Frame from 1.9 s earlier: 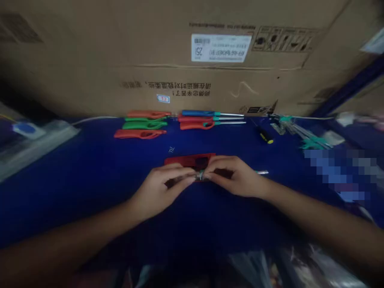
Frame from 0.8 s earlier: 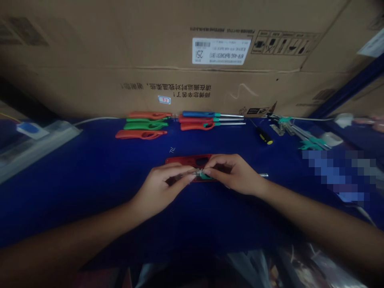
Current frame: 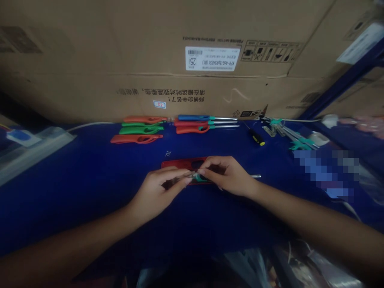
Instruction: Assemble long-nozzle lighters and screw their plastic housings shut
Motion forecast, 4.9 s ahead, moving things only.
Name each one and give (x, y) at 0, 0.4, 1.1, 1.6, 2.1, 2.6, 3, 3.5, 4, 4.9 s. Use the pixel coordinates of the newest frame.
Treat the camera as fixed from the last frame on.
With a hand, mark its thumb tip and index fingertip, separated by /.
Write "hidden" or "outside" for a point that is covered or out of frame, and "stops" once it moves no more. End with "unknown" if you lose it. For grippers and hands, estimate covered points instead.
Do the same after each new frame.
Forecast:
left hand: (189, 178)/(193, 173) (190, 178)/(194, 173) (189, 178)/(193, 172) (189, 177)/(193, 172) (189, 177)/(194, 171) (186, 178)/(191, 174) (186, 181)/(186, 180) (183, 181)/(188, 178) (184, 182)/(187, 179) (190, 195)/(200, 182)
right hand: (197, 171)/(201, 176) (197, 172)/(203, 177) (196, 174)/(201, 177) (198, 172)/(200, 174) (198, 172)/(200, 175) (204, 162)/(204, 172) (206, 159)/(206, 169) (206, 185)/(193, 176) (204, 191)/(190, 180) (208, 180)/(206, 181)

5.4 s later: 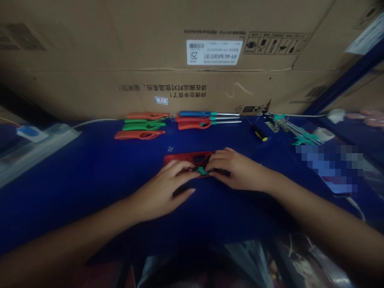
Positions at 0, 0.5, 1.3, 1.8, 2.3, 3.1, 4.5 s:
red lighter housing cover: (189, 158) (194, 156) (196, 159) (196, 173) (195, 174) (197, 174) (197, 163)
left hand: (192, 190)/(202, 176) (193, 192)/(205, 179) (183, 168)/(190, 154) (187, 181)/(192, 172) (184, 182)/(189, 174) (186, 183)/(188, 174) (183, 171)/(185, 167)
right hand: (211, 174)/(206, 175) (216, 162)/(212, 162) (214, 152)/(213, 152) (211, 179)/(204, 167) (209, 181)/(204, 168) (208, 181)/(201, 168) (214, 164)/(214, 161)

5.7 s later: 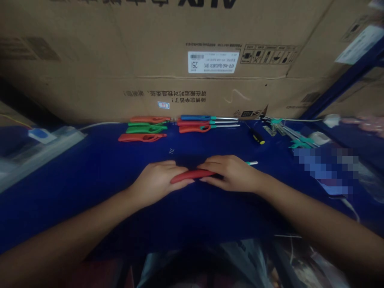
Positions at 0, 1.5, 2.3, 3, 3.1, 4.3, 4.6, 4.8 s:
red long-nozzle lighter body: (197, 175) (192, 169) (192, 175) (195, 175) (195, 173) (199, 171) stops
black and yellow screwdriver: (257, 136) (257, 136) (257, 136) (257, 136) (257, 136) (251, 133) (254, 133) (264, 119)
left hand: (192, 180)/(188, 175) (186, 175)/(188, 174) (186, 182)/(186, 183) (187, 184)/(189, 173) (186, 182)/(188, 173) (184, 178)/(191, 167) stops
right hand: (204, 181)/(197, 171) (213, 167)/(207, 164) (211, 172)/(207, 172) (215, 169)/(209, 166) (214, 169)/(208, 167) (243, 136)/(246, 127) (249, 138)/(254, 134) (257, 125)/(261, 119)

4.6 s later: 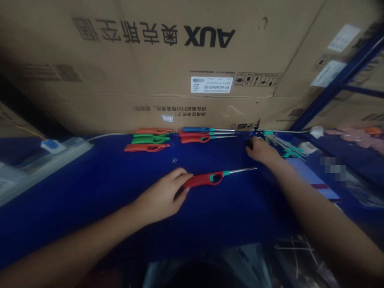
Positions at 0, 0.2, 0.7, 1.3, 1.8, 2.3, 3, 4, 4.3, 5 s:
red long-nozzle lighter body: (204, 179) (203, 178) (205, 180) (208, 189) (208, 190) stops
red lighter housing cover: (201, 178) (200, 177) (201, 179) (204, 188) (206, 188) stops
black and yellow screwdriver: (250, 143) (258, 130) (221, 129) (200, 155) (205, 150) (201, 156) (203, 152) (214, 146) (216, 147) (219, 147)
tiny metal screw: hidden hidden hidden hidden hidden hidden hidden (184, 161) (186, 167) (188, 171)
left hand: (188, 188)/(196, 176) (187, 185)/(194, 176) (192, 189)/(198, 179) (193, 195)/(202, 185) (193, 196)/(202, 185) (194, 195)/(202, 184) (187, 179)/(188, 174) (184, 167)/(185, 164) (186, 171)/(188, 171) (190, 176)/(193, 176)
right hand: (246, 147)/(250, 143) (252, 136)/(255, 131) (209, 127)/(214, 133) (193, 156)/(194, 153) (197, 149)/(199, 148) (193, 157)/(194, 153) (195, 153)/(197, 150) (215, 137)/(215, 146) (218, 137)/(214, 145) (221, 136)/(220, 144)

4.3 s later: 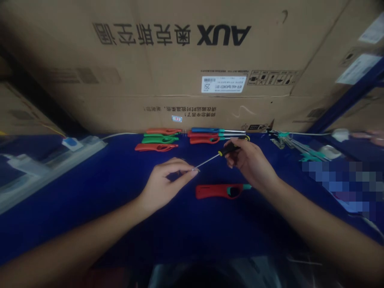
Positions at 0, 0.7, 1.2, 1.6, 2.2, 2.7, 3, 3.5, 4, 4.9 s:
black and yellow screwdriver: (228, 149) (232, 148) (232, 150) (234, 152) (225, 159) (222, 163) (220, 164) (220, 170) (220, 169) (215, 159)
tiny metal screw: (196, 168) (198, 173) (199, 175) (200, 184) (205, 189) hidden hidden hidden hidden hidden
left hand: (195, 173)/(197, 172) (200, 178)/(203, 178) (201, 180)/(203, 181) (201, 186)/(204, 188) (205, 194)/(206, 194) (202, 198)/(208, 183) (203, 198)/(208, 185) (206, 202)/(210, 186) (206, 202)/(210, 186) (209, 201)/(212, 187)
right hand: (230, 138)/(226, 146) (234, 137)/(231, 145) (232, 138)/(232, 146) (225, 146)/(227, 149) (215, 177)/(220, 138) (214, 177)/(216, 143) (213, 178)/(214, 146) (214, 184)/(215, 156) (214, 183)/(214, 154) (212, 171)/(203, 138)

